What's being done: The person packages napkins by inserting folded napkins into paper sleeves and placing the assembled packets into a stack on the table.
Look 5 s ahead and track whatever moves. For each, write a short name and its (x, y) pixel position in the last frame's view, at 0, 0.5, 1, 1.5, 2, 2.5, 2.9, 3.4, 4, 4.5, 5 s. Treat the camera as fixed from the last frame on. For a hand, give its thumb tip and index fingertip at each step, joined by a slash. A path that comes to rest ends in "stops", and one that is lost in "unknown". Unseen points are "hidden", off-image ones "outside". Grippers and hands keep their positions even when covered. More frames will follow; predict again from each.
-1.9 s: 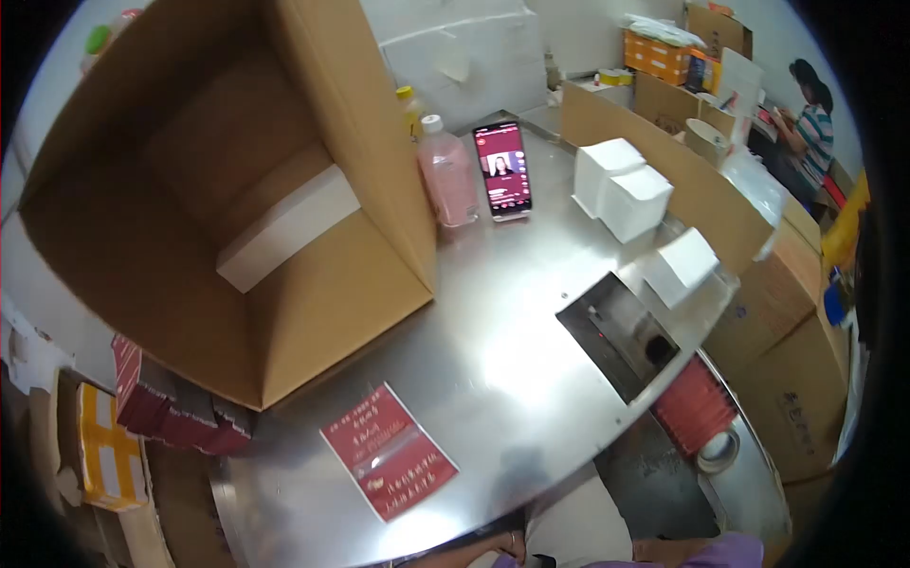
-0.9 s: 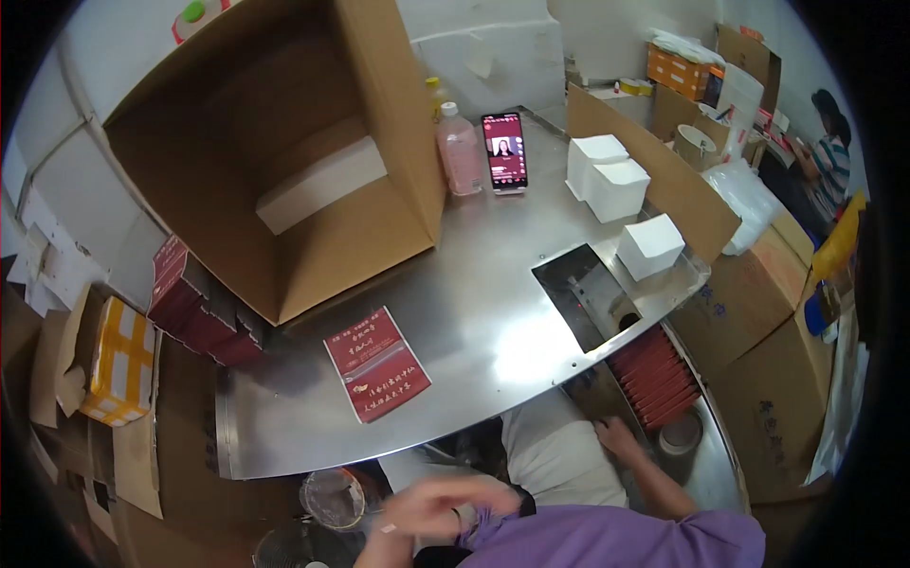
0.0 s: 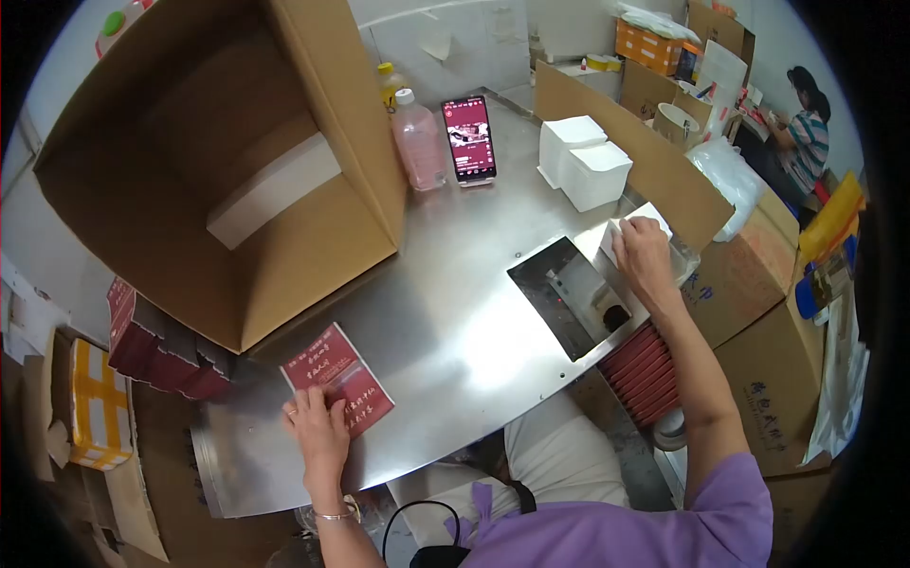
red paper sleeve: (338, 381) (438, 367) (489, 335) (492, 353) (498, 346) (551, 304) (593, 296) hidden hidden hidden hidden
red paper sleeve: hidden (323, 386) (323, 386) (323, 386) (323, 386) (323, 386) (325, 371) (488, 348) (485, 354) (497, 353) (500, 322)
folded white napkins: hidden hidden hidden (631, 230) (521, 358) hidden hidden hidden hidden hidden hidden
left hand: (336, 409)/(322, 389) (441, 395)/(442, 388) (518, 400)/(485, 348) (517, 380)/(481, 357) (505, 403)/(488, 358) (413, 412)/(416, 405) (329, 397)/(330, 391) (498, 400)/(469, 353) (502, 377)/(467, 356) (509, 384)/(492, 359) (505, 389)/(501, 331)
right hand: (616, 236)/(621, 228) (630, 236)/(628, 234) (500, 365)/(497, 348) (627, 241)/(631, 246) (535, 378)/(518, 369) (572, 314)/(579, 319) (628, 243)/(632, 247) (504, 389)/(500, 368) (625, 246)/(633, 249) (634, 243)/(634, 237) (502, 338)/(501, 331)

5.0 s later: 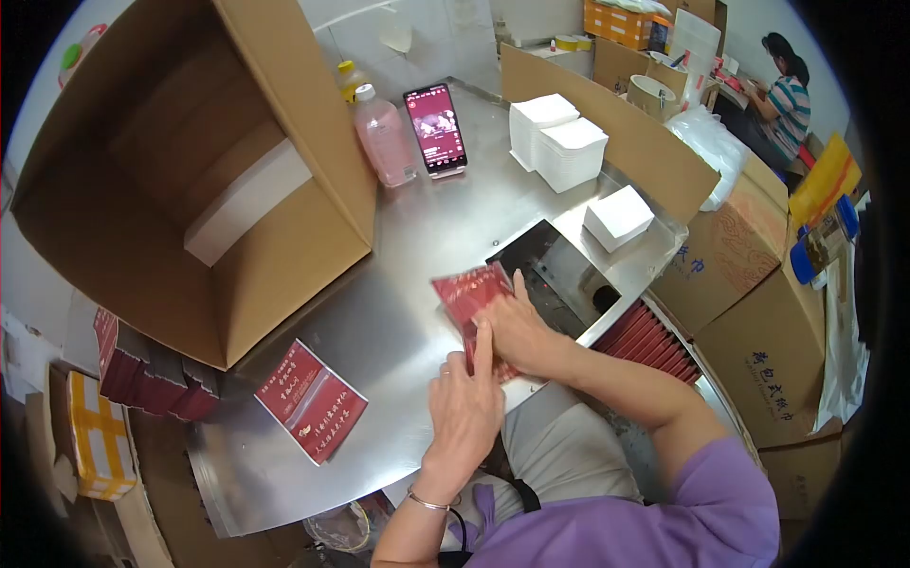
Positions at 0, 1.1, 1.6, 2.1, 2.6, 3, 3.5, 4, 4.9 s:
red paper sleeve: (311, 400) (474, 344) (464, 363) (489, 355) (505, 308) (567, 287) hidden hidden hidden
red paper sleeve: hidden (315, 400) (315, 400) (315, 400) (315, 400) (318, 390) (516, 364) (474, 367) (497, 342)
folded white napkins: hidden (498, 340) (458, 359) hidden hidden hidden hidden hidden hidden
left hand: (492, 384)/(482, 325) (501, 396)/(486, 360) (485, 389)/(459, 355) (496, 383)/(470, 369) (471, 406)/(455, 350) (326, 418)/(317, 408) (515, 394)/(507, 367) (485, 391)/(463, 350) (509, 400)/(489, 334)
right hand: (486, 331)/(485, 323) (517, 358)/(496, 336) (586, 247)/(588, 217) (624, 230)/(613, 205) (510, 311)/(508, 308) (604, 234)/(607, 223) (588, 253)/(576, 231) (544, 314)/(536, 300) (498, 352)/(493, 340)

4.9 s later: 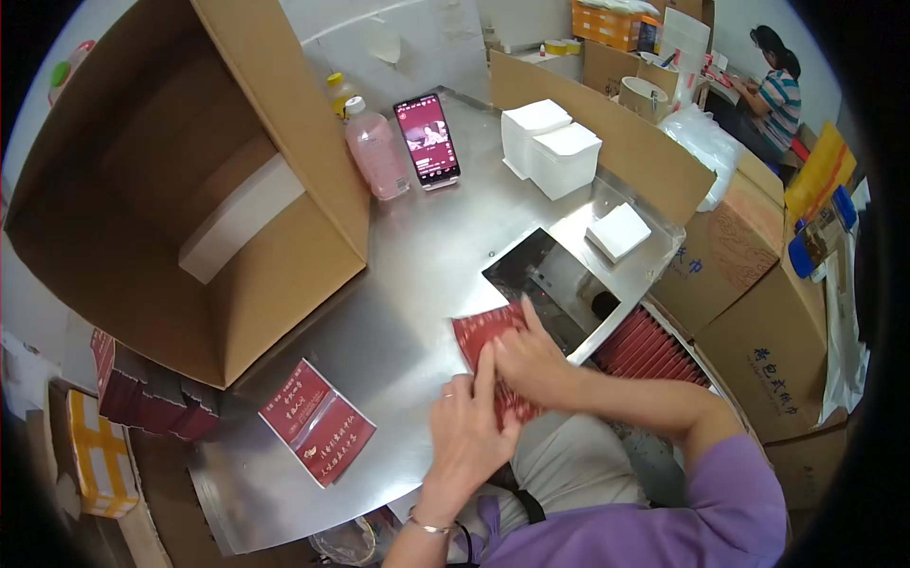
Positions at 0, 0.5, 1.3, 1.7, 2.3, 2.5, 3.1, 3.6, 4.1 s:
red paper sleeve: (496, 355) (563, 293) hidden hidden hidden hidden hidden hidden hidden
red paper sleeve: (317, 422) (317, 422) (355, 406) (474, 348) (468, 367) (472, 364) (483, 331) (559, 278) (559, 278)
stack of white napkins: (566, 160) (566, 160) (566, 160) (566, 160) (566, 160) (566, 160) (566, 160) (559, 162) (598, 210)
stack of white napkins: (530, 131) (530, 131) (530, 131) (530, 131) (530, 131) (530, 131) (530, 131) (520, 137) (561, 187)
folded white napkins: hidden hidden hidden (619, 234) (588, 263) (587, 260) hidden hidden hidden
left hand: (510, 412)/(488, 348) (346, 443)/(340, 434) (358, 432)/(355, 421) (502, 406)/(459, 356) (500, 400)/(455, 375) (487, 400)/(456, 378) (478, 428)/(452, 371) (350, 446)/(325, 412) (345, 444)/(328, 424)
right hand: (498, 365)/(492, 353) (588, 258)/(594, 252) (621, 241)/(615, 221) (487, 384)/(480, 361) (595, 271)/(590, 258) (596, 271)/(585, 252) (495, 342)/(495, 334) (529, 105)/(525, 97) (546, 143)/(566, 160)

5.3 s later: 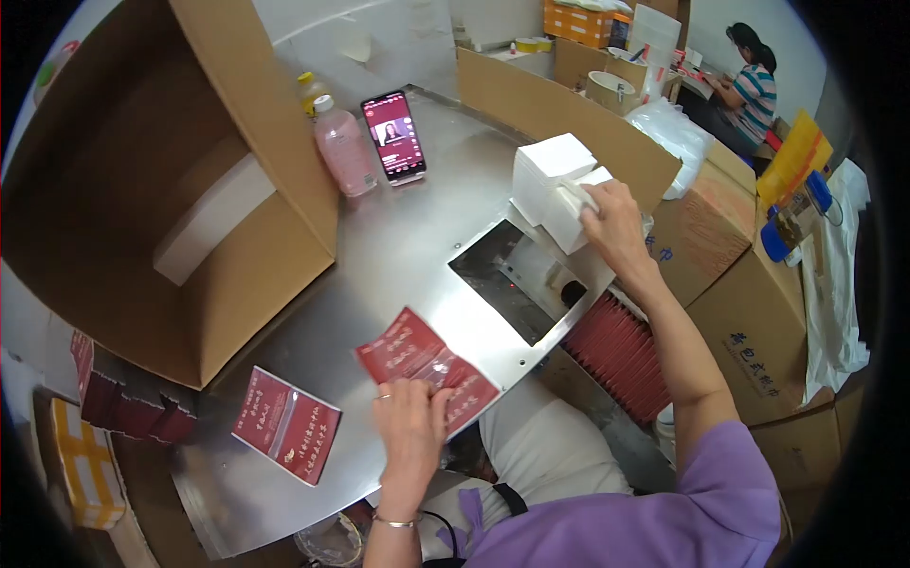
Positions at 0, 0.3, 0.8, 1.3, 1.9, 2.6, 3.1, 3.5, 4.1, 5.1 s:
red paper sleeve: (427, 372) (447, 352) (442, 358) (453, 357) (456, 356) (467, 359) (469, 359) (448, 354) (536, 276) hidden
red paper sleeve: (286, 425) (286, 425) (286, 425) (286, 425) (286, 425) (286, 425) (286, 425) (286, 425) (286, 425) (440, 357)
folded white napkins: (579, 193) (461, 399) (430, 364) hidden hidden hidden hidden hidden hidden hidden
folded white napkins: hidden hidden hidden (578, 196) (462, 401) (471, 365) (473, 363) hidden hidden hidden
folded white napkins: hidden hidden hidden hidden hidden (573, 197) (571, 194) (461, 402) hidden hidden
left hand: (445, 393)/(434, 394) (458, 411)/(434, 372) (464, 390)/(427, 358) (469, 385)/(440, 367) (468, 410)/(440, 365) (469, 404)/(443, 367) (467, 406)/(444, 368) (455, 414)/(425, 357) (307, 438)/(300, 426) (464, 405)/(422, 364)
right hand: (585, 209)/(582, 199) (485, 428)/(454, 416) (569, 214)/(574, 197) (578, 209)/(583, 207) (495, 401)/(466, 388) (578, 208)/(582, 196) (582, 208)/(580, 202) (476, 426)/(455, 407) (555, 234)/(559, 226) (465, 382)/(455, 363)

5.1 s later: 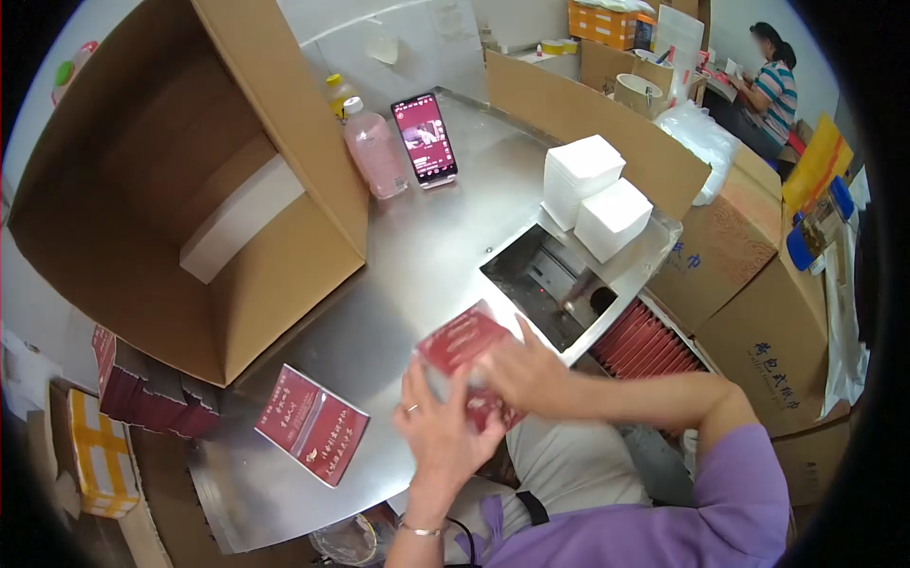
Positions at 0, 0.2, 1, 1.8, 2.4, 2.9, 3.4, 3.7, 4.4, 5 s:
red paper sleeve: (469, 362) (457, 367) (466, 362) (516, 297) (577, 284) hidden hidden hidden hidden hidden
red paper sleeve: (311, 423) (311, 423) (311, 423) (311, 423) (308, 417) (477, 353) (478, 356) (480, 356) (511, 301) (576, 284)
red paper sleeve: hidden hidden hidden hidden hidden (315, 426) (315, 426) (315, 426) (315, 426) (364, 402)
stack of red paper sleeves: (311, 426) (311, 426) (311, 426) (311, 426) (311, 426) (311, 426) (311, 426) (311, 426) (311, 426) (365, 405)
folded white napkins: hidden hidden (600, 208) (515, 281) hidden hidden hidden hidden hidden hidden
folded white napkins: hidden hidden hidden hidden hidden hidden (607, 212) (605, 214) (509, 284) hidden
left hand: (491, 412)/(451, 369) (483, 403)/(454, 364) (498, 399)/(453, 379) (457, 425)/(448, 390) (321, 439)/(320, 433) (505, 408)/(465, 359) (498, 393)/(467, 356) (501, 388)/(470, 363) (442, 419)/(432, 383) (362, 427)/(360, 411)
right hand: (493, 388)/(483, 369) (484, 402)/(470, 384) (610, 219)/(611, 224) (522, 292)/(517, 287) (604, 218)/(610, 222) (495, 376)/(494, 359) (604, 226)/(611, 226) (612, 228)/(610, 226) (517, 293)/(513, 286) (610, 228)/(608, 222)

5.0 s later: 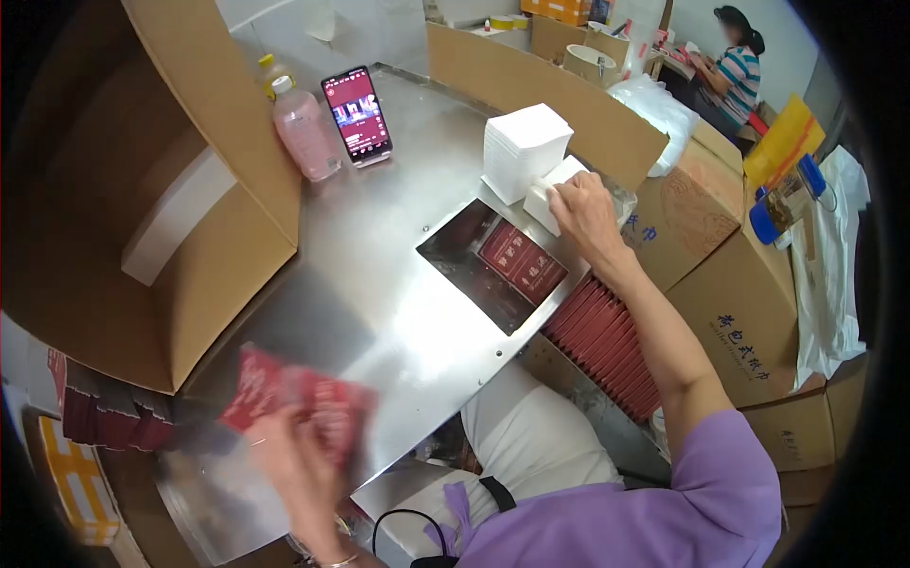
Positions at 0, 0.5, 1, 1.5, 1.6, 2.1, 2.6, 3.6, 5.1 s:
red paper sleeve: (301, 402) (387, 331) (337, 388) (340, 397) (309, 397) (426, 335) (484, 283) hidden hidden
red paper sleeve: hidden hidden (375, 350) (375, 350) (375, 350) (375, 350) (341, 370) (380, 371) (428, 330)
stack of red paper sleeves: (301, 406) (381, 332) (376, 353) (376, 353) (376, 353) (376, 353) (341, 373) (273, 422) (273, 422)
folded white napkins: (547, 187) (458, 290) (351, 406) (324, 401) (318, 400) hidden hidden hidden hidden
folded white napkins: hidden hidden hidden (552, 190) (558, 190) (423, 332) hidden hidden hidden
left hand: (304, 429)/(299, 412) (456, 388)/(395, 339) (392, 407)/(326, 386) (379, 423)/(327, 421) (360, 416)/(309, 429) (439, 388)/(397, 337) (360, 405)/(312, 373) (399, 387)/(389, 357) (462, 389)/(430, 330)
right hand: (557, 201)/(555, 195) (416, 362)/(411, 345) (551, 210)/(557, 199) (558, 204)/(557, 204) (566, 204)/(560, 190) (425, 356)/(416, 343) (503, 276)/(502, 270) (569, 204)/(561, 184) (445, 345)/(438, 331)

